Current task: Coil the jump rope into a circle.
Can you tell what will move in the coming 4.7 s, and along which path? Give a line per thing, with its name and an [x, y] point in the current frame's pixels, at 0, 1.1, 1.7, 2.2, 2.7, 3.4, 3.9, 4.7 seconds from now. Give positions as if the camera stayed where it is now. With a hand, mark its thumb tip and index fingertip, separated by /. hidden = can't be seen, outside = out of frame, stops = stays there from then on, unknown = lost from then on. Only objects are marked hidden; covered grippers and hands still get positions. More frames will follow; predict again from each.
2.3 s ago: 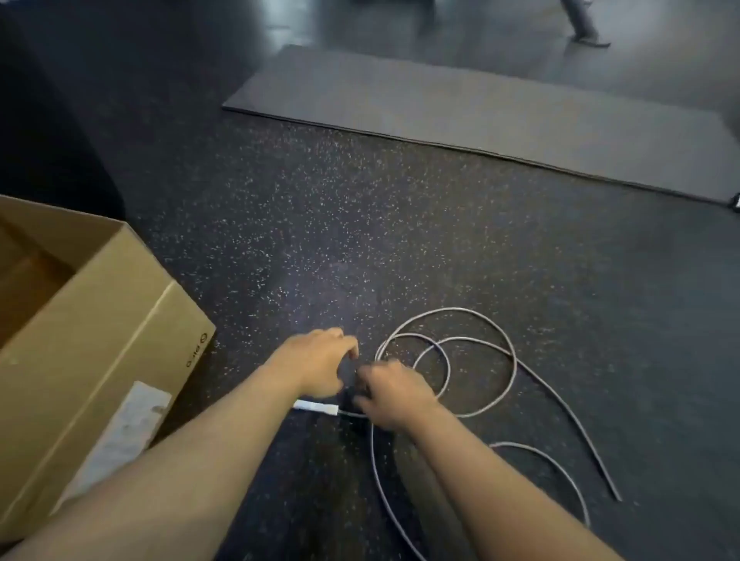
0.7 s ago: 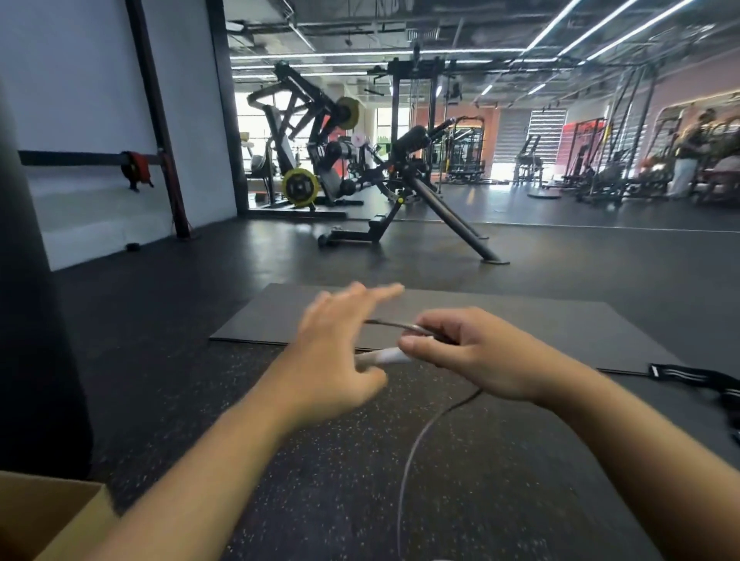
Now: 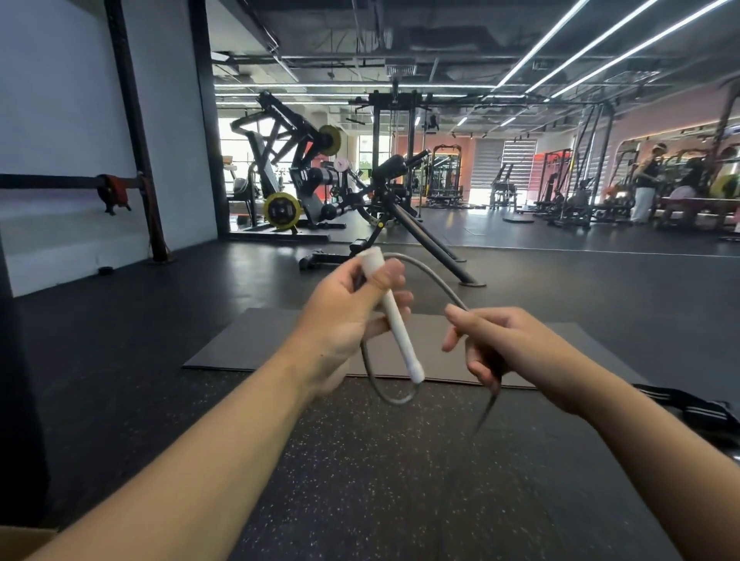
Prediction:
grey jump rope with white handle: [395, 324] [410, 353] [373, 253] [411, 283] [428, 327] [393, 246] [394, 288] [373, 312]
left hand: [393, 264]/[399, 266] [446, 292]/[431, 321] [290, 242]/[326, 250] [372, 258]/[298, 183] [431, 258]/[447, 240] [362, 266]/[358, 288] [409, 294]/[307, 261] [379, 239]/[400, 263]
right hand: [453, 303]/[445, 342] [416, 256]/[435, 283] [421, 267]/[393, 261] [409, 233]/[417, 272] [423, 267]/[431, 282] [379, 267]/[402, 258] [413, 253]/[409, 280] [471, 303]/[513, 318]

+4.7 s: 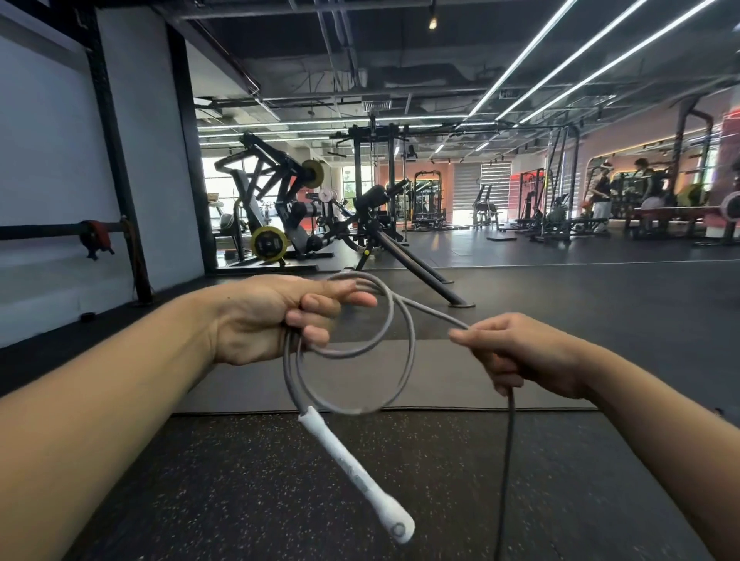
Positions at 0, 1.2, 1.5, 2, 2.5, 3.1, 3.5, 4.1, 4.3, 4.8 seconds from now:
grey jump rope with white handle: [353, 353] [346, 251] [356, 319] [366, 324] [352, 267] [330, 223] [337, 267] [384, 379] [390, 391] [394, 378]
left hand: [351, 283]/[374, 304] [323, 297]/[344, 309] [347, 303]/[267, 221] [374, 291]/[371, 286] [310, 225]/[318, 242] [324, 262]/[332, 269] [361, 274]/[352, 309] [398, 352]/[437, 236] [385, 334]/[429, 258] [380, 316]/[404, 278]
right hand: [447, 339]/[489, 351] [360, 253]/[360, 241] [363, 289]/[349, 292] [391, 296]/[356, 271] [430, 271]/[462, 295] [369, 246]/[347, 271] [365, 257]/[375, 268] [382, 328]/[373, 317] [380, 338]/[379, 329] [381, 327]/[369, 291]

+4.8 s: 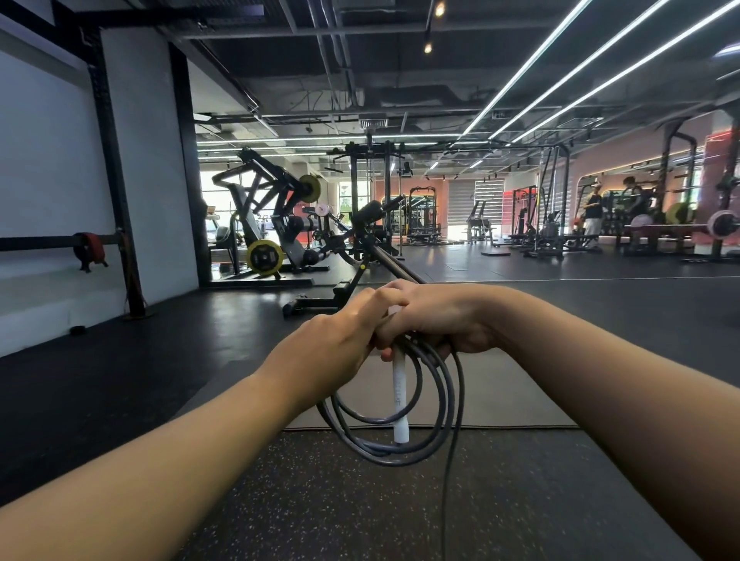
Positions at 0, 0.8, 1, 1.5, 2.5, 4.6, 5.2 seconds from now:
grey jump rope with white handle: [393, 399] [381, 370] [366, 353] [361, 310] [376, 380] [295, 264] [349, 340]
left hand: [379, 336]/[403, 298] [323, 312]/[352, 283] [298, 315]/[312, 292] [318, 291]/[306, 315] [346, 314]/[379, 243] [256, 306]/[265, 291] [322, 321]/[289, 220]
right hand: [380, 347]/[367, 310] [404, 322]/[415, 343] [429, 333]/[464, 346] [405, 252]/[400, 270] [359, 321]/[349, 298] [341, 312]/[324, 331] [338, 320]/[358, 343]

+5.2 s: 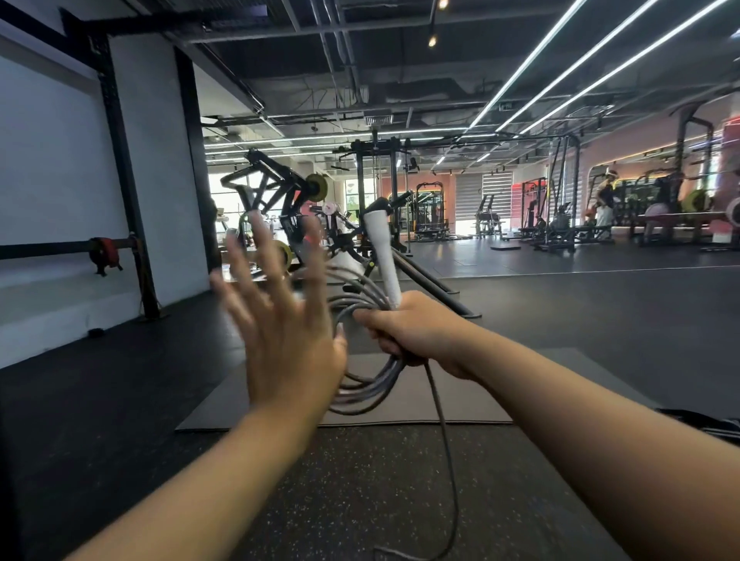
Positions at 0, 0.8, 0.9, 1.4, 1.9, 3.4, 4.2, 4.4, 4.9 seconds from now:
grey jump rope with white handle: [364, 335] [288, 314] [276, 313] [317, 262] [343, 286] [369, 385] [331, 400] [309, 380] [354, 267]
left hand: [337, 318]/[303, 217] [242, 280]/[254, 288] [222, 289]/[237, 290] unknown
right hand: [353, 317]/[374, 339] [443, 308]/[468, 317] [438, 289]/[469, 309] [346, 279]/[365, 247] [356, 303]/[340, 328] [379, 338]/[413, 344] [411, 359]/[419, 366] [436, 317]/[468, 335] [444, 293]/[446, 311]

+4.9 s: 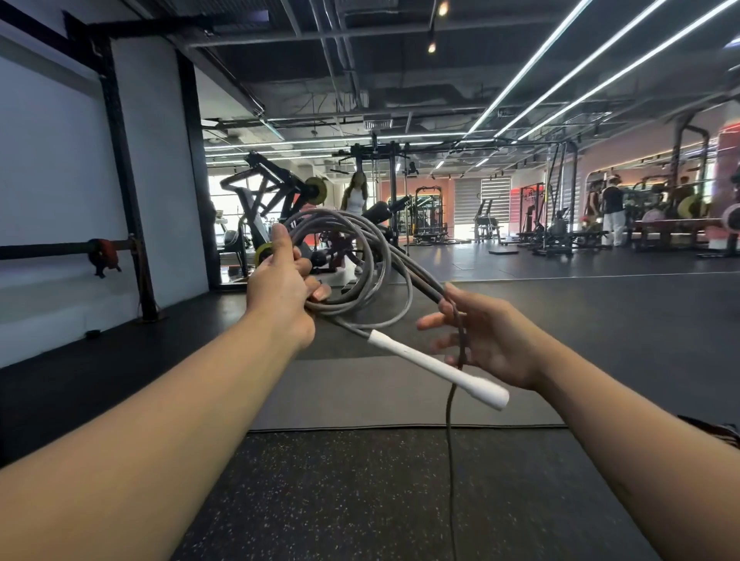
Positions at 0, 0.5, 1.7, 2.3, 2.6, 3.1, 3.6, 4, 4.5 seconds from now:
grey jump rope with white handle: [353, 272] [342, 247] [333, 315] [363, 408] [362, 409] [282, 290] [325, 257] [334, 265] [346, 271]
left hand: [276, 223]/[298, 253] [260, 224]/[298, 248] [276, 327]/[314, 337] [354, 328]/[401, 257] [349, 334]/[367, 305] [235, 274]/[244, 279] [270, 294]/[291, 290] [328, 311]/[335, 304] [344, 297]/[374, 307]
right hand: [440, 298]/[442, 316] [441, 334]/[438, 374] [341, 321]/[348, 326] [355, 348]/[361, 347] [341, 351]/[355, 347] [441, 295]/[462, 319] [404, 243]/[346, 272] [355, 283]/[352, 307] [372, 287]/[372, 313]

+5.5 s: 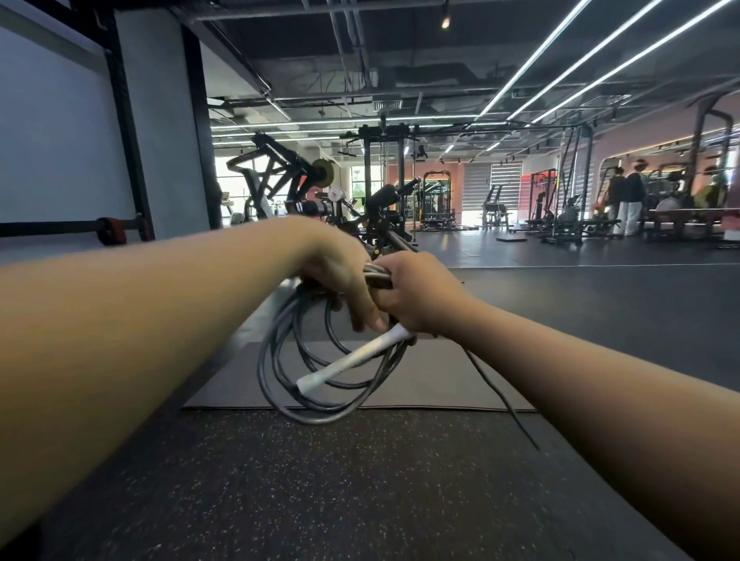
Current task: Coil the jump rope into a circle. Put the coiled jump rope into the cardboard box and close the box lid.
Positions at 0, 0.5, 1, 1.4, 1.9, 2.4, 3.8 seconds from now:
grey jump rope with white handle: [333, 347] [368, 347] [327, 282] [355, 235] [350, 245] [356, 257] [75, 370]
left hand: [383, 327]/[370, 309] [411, 299]/[396, 292] [304, 209]/[305, 239] [284, 188]/[296, 224] [276, 216]/[301, 246] [293, 226]/[315, 262] [12, 379]/outside
right hand: [371, 291]/[383, 297] [381, 292]/[389, 297] [451, 272]/[467, 298] [424, 274]/[402, 275] [411, 294]/[395, 273] [407, 239]/[385, 270] [116, 401]/[103, 435]

